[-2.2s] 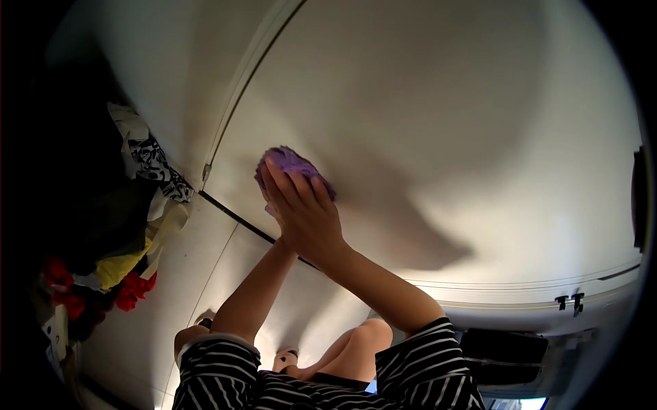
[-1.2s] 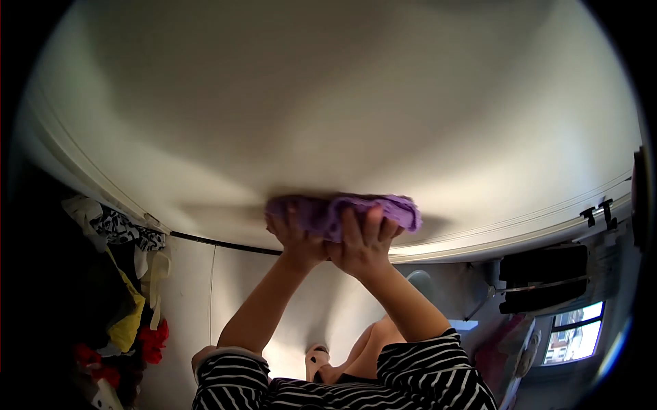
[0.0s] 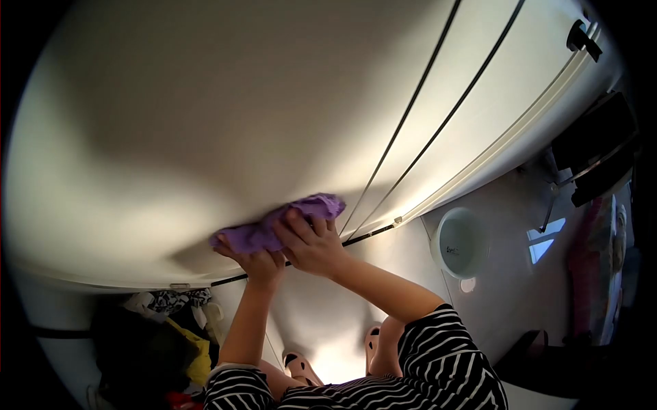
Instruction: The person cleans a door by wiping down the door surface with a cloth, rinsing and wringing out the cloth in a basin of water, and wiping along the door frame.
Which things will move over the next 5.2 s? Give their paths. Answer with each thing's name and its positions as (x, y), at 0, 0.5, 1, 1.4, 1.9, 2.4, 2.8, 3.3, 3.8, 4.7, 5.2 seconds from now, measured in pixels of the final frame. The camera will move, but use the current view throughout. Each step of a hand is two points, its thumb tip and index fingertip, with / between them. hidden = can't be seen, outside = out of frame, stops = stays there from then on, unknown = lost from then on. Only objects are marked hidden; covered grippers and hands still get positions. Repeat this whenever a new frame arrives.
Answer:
purple cloth: (278, 224) (344, 221) (392, 172) (379, 200) (430, 162) (453, 119) (439, 176) (447, 167) (408, 205) (346, 228) (308, 229)
left hand: (276, 240)/(248, 224) (318, 241)/(327, 230) (356, 205)/(371, 184) (356, 226)/(361, 208) (394, 190)/(410, 170) (417, 169)/(422, 136) (408, 194)/(428, 180) (413, 192)/(431, 173) (393, 221)/(408, 210) (321, 251)/(329, 239) (288, 251)/(284, 241)
right hand: (283, 241)/(274, 222) (324, 234)/(350, 211) (364, 183)/(400, 154) (359, 208)/(400, 192) (413, 168)/(448, 152) (433, 147)/(468, 108) (425, 174)/(455, 167) (436, 175)/(472, 158) (404, 204)/(414, 205) (329, 236)/(349, 216) (301, 240)/(297, 225)

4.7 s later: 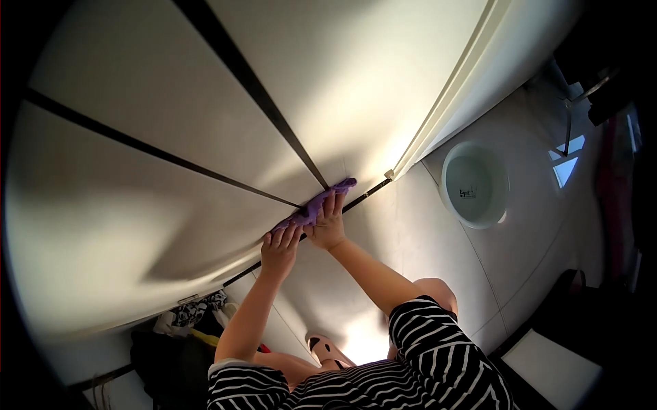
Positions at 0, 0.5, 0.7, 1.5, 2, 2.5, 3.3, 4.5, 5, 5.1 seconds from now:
purple cloth: (313, 208) (254, 230) (267, 240) (236, 255) (208, 271) (150, 279) (170, 284) (202, 285) (186, 284) (199, 283)
left hand: (293, 240)/(298, 226) (248, 255)/(238, 247) (257, 259)/(256, 251) (230, 273)/(228, 267) (209, 277)/(193, 274) (165, 293)/(156, 285) (180, 283)/(172, 283) (208, 272)/(201, 282) (193, 277)/(184, 280) (205, 274)/(198, 278)
right hand: (296, 223)/(311, 195) (246, 247)/(228, 237) (275, 248)/(260, 242) (249, 260)/(227, 257) (218, 276)/(199, 276) (167, 290)/(138, 282) (185, 305)/(166, 295) (212, 301)/(199, 296) (205, 302)/(187, 297) (213, 300)/(197, 295)

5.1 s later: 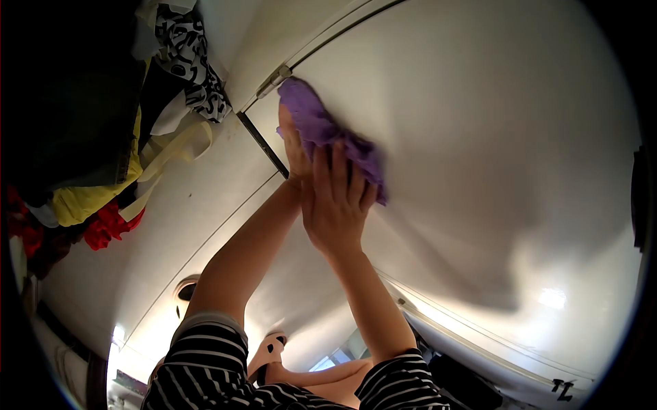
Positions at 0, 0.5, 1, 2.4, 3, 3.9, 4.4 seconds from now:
purple cloth: (330, 134) (350, 151) (275, 133) (266, 138) (365, 198) (415, 230) (291, 170)
left hand: (336, 140)/(315, 110) (372, 175)/(337, 121) (291, 143)/(279, 131) (269, 129)/(265, 114) (368, 221)/(346, 173) (421, 251)/(390, 201) (292, 175)/(287, 157)
right hand: (309, 185)/(327, 149) (323, 214)/(355, 182) (263, 170)/(270, 143) (287, 155)/(278, 140) (398, 232)/(378, 208) (455, 271)/(432, 243) (311, 185)/(306, 170)

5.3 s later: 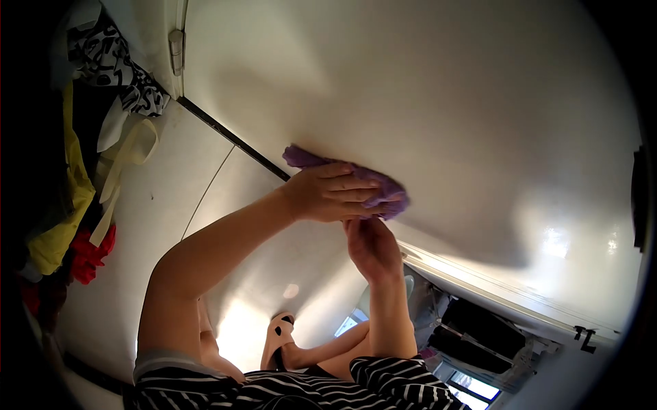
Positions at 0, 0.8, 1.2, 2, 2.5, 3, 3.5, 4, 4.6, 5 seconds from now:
purple cloth: (354, 178) (344, 179) (453, 196) (455, 226) (298, 168) (358, 193) (277, 163) (324, 190) (284, 167) (358, 201)
left hand: (363, 207)/(382, 203) (342, 203)/(363, 202) (454, 236)/(477, 231) (453, 249)/(472, 262) (297, 175)/(289, 151) (357, 217)/(336, 170) (270, 162)/(254, 147) (320, 198)/(307, 175) (285, 173)/(270, 151) (355, 222)/(333, 178)
right hand: (369, 211)/(364, 201) (356, 211)/(353, 199) (439, 239)/(430, 220) (470, 272)/(463, 243) (322, 184)/(321, 166) (392, 217)/(377, 200) (293, 175)/(289, 161) (342, 205)/(335, 192) (302, 182)/(300, 168) (381, 232)/(368, 214)

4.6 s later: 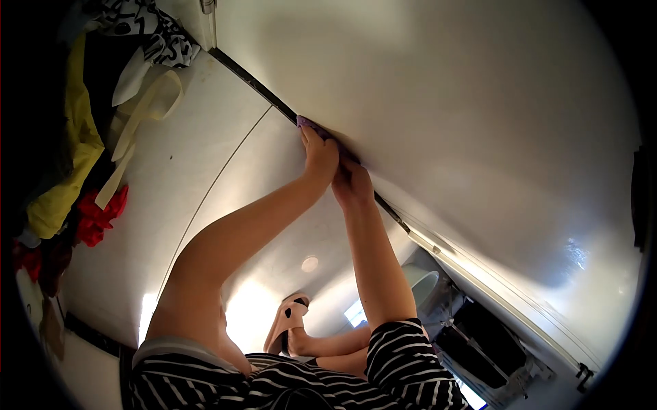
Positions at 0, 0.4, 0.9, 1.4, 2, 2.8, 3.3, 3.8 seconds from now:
purple cloth: (326, 136) (415, 187) (334, 122) (329, 140) (433, 265) (390, 186) (342, 168) (419, 269)
left hand: (326, 142)/(311, 116) (410, 212)/(393, 155) (335, 131)/(322, 109) (331, 150)/(310, 128) (412, 283)/(424, 237) (371, 185)/(385, 175) (329, 161)/(333, 152) (411, 248)/(384, 229)
right hand: (345, 155)/(344, 139) (433, 228)/(422, 204) (352, 146)/(347, 123) (345, 156)/(344, 142) (456, 282)/(461, 257) (404, 196)/(406, 181) (352, 173)/(357, 164) (429, 292)/(430, 258)

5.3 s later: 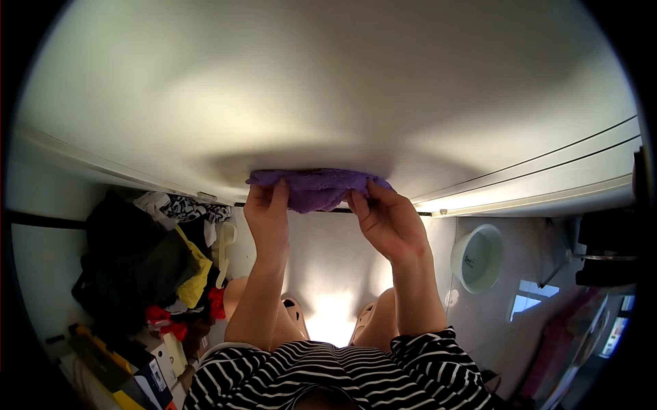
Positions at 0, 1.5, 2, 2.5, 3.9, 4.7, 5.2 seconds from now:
purple cloth: (318, 188) (379, 202) (397, 204) (450, 193) (486, 198) (464, 203) (453, 205)
left hand: (282, 182)/(279, 174) (366, 200)/(365, 190) (394, 203)/(390, 194) (433, 204)/(428, 188) (462, 202)/(461, 206) (438, 207)/(440, 204) (431, 211)/(433, 212)
right hand: (371, 183)/(362, 177) (394, 198)/(392, 191) (409, 199)/(410, 197) (460, 196)/(467, 194) (483, 195)/(491, 199) (459, 203)/(468, 199) (452, 206)/(459, 204)

